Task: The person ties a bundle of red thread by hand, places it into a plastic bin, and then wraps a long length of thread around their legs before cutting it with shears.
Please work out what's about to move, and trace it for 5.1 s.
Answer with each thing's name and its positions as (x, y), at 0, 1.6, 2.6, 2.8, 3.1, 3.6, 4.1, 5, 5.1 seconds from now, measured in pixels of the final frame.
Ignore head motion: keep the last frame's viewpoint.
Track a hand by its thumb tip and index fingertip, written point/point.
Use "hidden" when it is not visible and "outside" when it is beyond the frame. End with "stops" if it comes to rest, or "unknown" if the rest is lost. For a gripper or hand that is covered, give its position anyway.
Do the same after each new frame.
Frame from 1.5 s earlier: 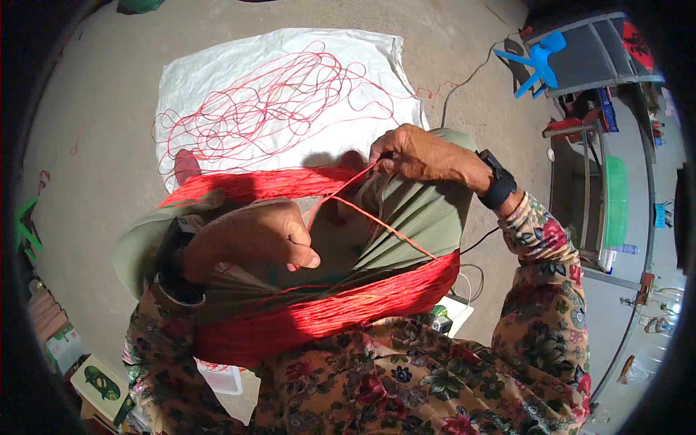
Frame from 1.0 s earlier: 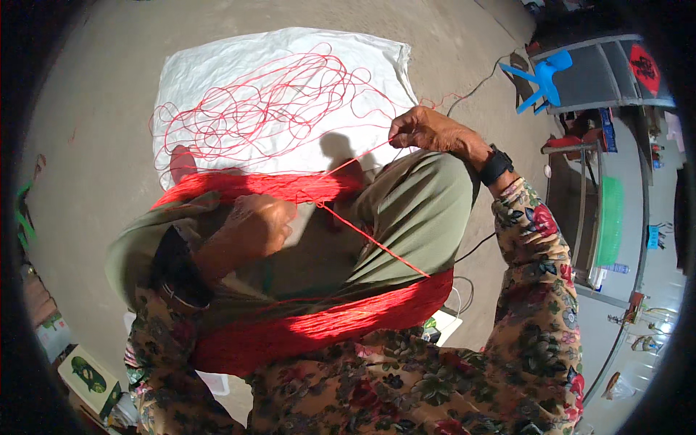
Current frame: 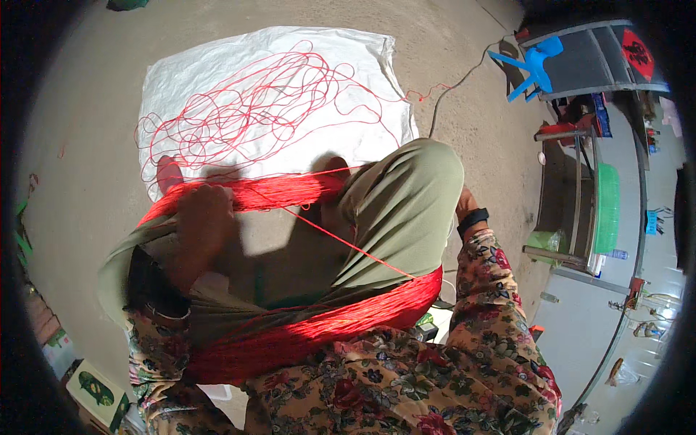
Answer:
long red thread strand: (285, 209) (326, 221) (325, 234) (325, 234) (329, 232) (312, 218) (290, 209) (275, 209) (281, 198)
left hand: (224, 206)/(221, 206) (218, 187)/(218, 178) (235, 197)/(225, 205) (236, 198)/(227, 208) (243, 201)/(232, 214) (239, 214)/(231, 218) (158, 192)/(168, 195) (170, 171)/(178, 175) (176, 171)/(181, 173)
right hand: (425, 181)/(424, 183) (466, 176)/(464, 178) (451, 178)/(448, 179) (455, 171)/(451, 173) (467, 162)/(463, 165) (452, 156)/(449, 159) (438, 173)/(431, 165) unknown

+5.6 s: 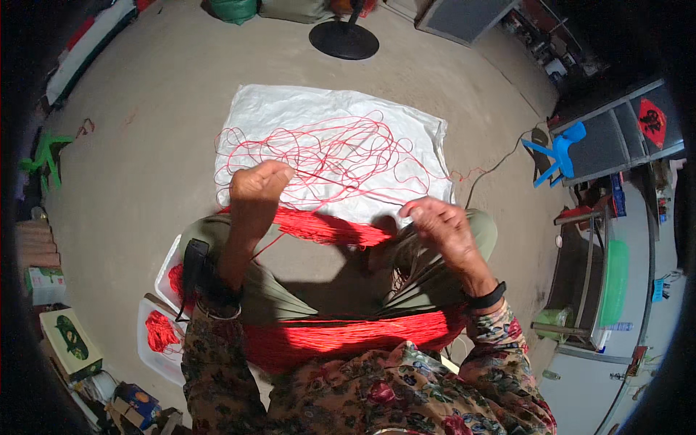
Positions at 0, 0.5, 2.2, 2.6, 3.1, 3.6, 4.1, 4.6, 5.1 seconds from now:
long red thread strand: (348, 189) (322, 217) (325, 244) (318, 237) (350, 244) (413, 253) (410, 252) (396, 252) (384, 247)
left hand: (288, 173)/(289, 174) (252, 224)/(266, 212) (234, 236)/(241, 232) (220, 238)/(232, 239) (220, 237)/(229, 237) (223, 229)/(225, 227) (221, 224)/(221, 222) (221, 226)/(222, 229) (214, 216)/(212, 220)
right hand: (405, 223)/(395, 225) (436, 192)/(425, 196) (394, 253)/(373, 238) (385, 210)/(375, 181) (465, 195)/(459, 185) (491, 230)/(474, 248) (478, 240)/(478, 255) (482, 224)/(471, 228) (476, 228)/(465, 233)

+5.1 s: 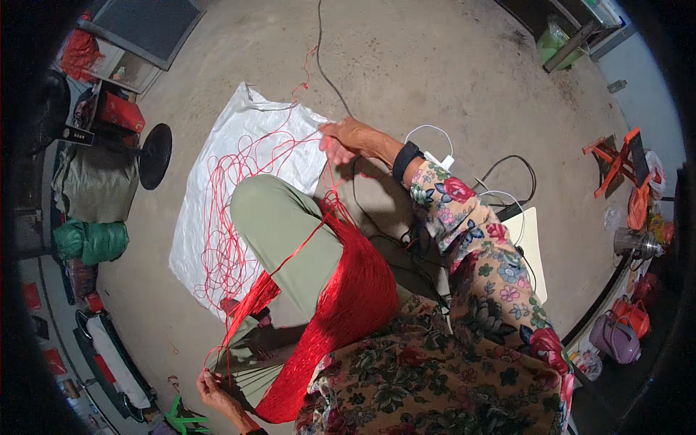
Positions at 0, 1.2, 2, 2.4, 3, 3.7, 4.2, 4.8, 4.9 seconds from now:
long red thread strand: (272, 273) (259, 325) (258, 338) (255, 329) (274, 291) (305, 288) (296, 293) (270, 301) (266, 304)
left hand: (205, 373)/(209, 374) (231, 381)/(231, 378) (248, 398)/(247, 395) (197, 392)/(197, 389) (176, 335)/(177, 332) (188, 310)/(185, 302) (184, 292)/(186, 280) (198, 298)/(208, 290) (182, 308)/(192, 302)
right hand: (322, 127)/(323, 146) (309, 157)/(308, 168) (279, 162)/(283, 181) (303, 147)/(298, 164) (341, 129)/(337, 136) (340, 138)/(336, 142) (299, 149)/(306, 164) (270, 165)/(288, 188) (273, 165)/(286, 186)

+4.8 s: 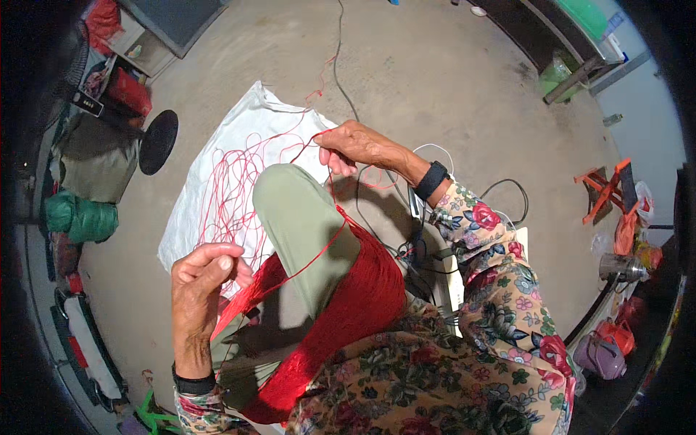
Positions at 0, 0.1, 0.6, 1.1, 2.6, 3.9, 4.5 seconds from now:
long red thread strand: (294, 275) (286, 280) (263, 302) (259, 297) (276, 283) (289, 256) (279, 260)
left hand: (228, 258)/(239, 251) (204, 268)/(215, 264) (97, 374)/(104, 370) (180, 323)/(186, 319) (213, 291)/(216, 283) (242, 298)/(252, 302) (226, 302)/(233, 306)
right hand: (318, 139)/(329, 164) (318, 140)/(325, 163) (327, 141)/(335, 164) (320, 131)/(331, 157) (326, 118)/(327, 140) (353, 133)/(349, 144) (355, 150)/(353, 155)

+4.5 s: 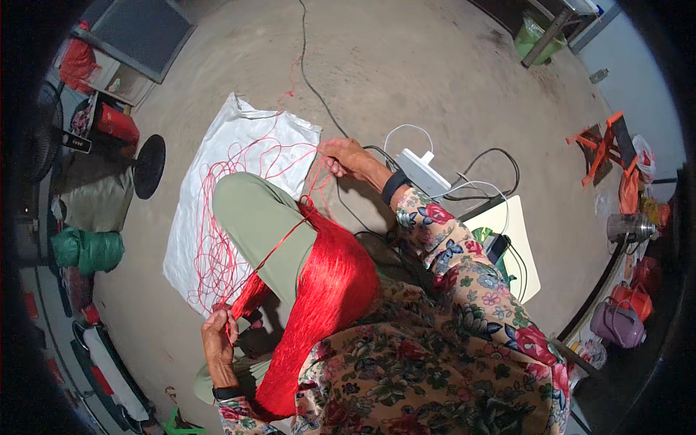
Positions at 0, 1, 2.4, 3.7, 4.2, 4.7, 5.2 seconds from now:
long red thread strand: (263, 264) (265, 262) (277, 278) (276, 273) (276, 273) (271, 289) (271, 282)
large shears with blue and black handles: hidden (399, 203) (405, 199) (409, 193) (404, 192) (392, 183) (394, 201)
left hand: (221, 310)/(228, 314) (213, 310)/(219, 309) (217, 325)/(224, 326) (220, 331)/(228, 333) (221, 330)/(229, 333) (221, 341)/(228, 344) (222, 338)/(229, 338)
right hand: (322, 149)/(321, 154) (433, 227)/(428, 228) (403, 224)/(411, 224) (407, 219)/(415, 216) (429, 236)/(422, 233) (391, 214)/(402, 210) (398, 211)/(402, 218)

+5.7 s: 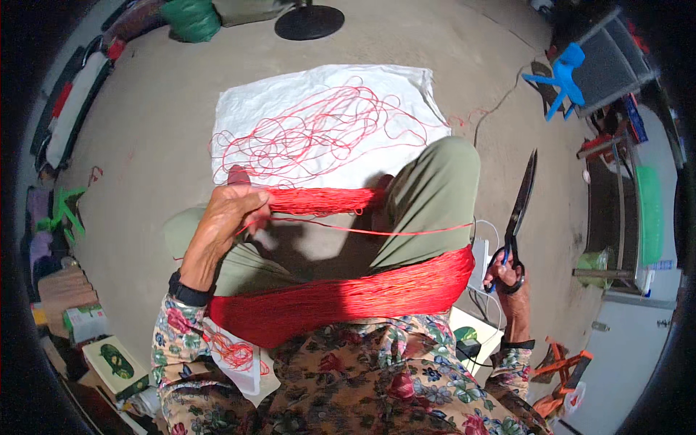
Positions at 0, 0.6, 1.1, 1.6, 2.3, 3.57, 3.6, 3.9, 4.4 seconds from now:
long red thread strand: (348, 229) (331, 181) (331, 175) (317, 175) (324, 167) (300, 167) (298, 167) (294, 172) (290, 179)
large shears with blue and black handles: (512, 234) (366, 250) (365, 270) (302, 248) (264, 218) (271, 224) (271, 224) (265, 226) (263, 236)
left hand: (266, 195)/(270, 202) (239, 157)/(246, 148) (230, 153)/(236, 139) (221, 158)/(226, 142) (216, 171)/(214, 148) (169, 181)/(172, 180) (169, 181)/(172, 180) (159, 197)/(159, 194) (160, 238)/(159, 237)
right hand: (503, 267)/(499, 258) (445, 335)/(388, 311) (428, 317)/(404, 317) (392, 290)/(347, 307) (321, 264)/(296, 285) (311, 289)/(320, 304) (311, 290)/(319, 304) (309, 297)/(312, 303) (313, 311)/(315, 310)

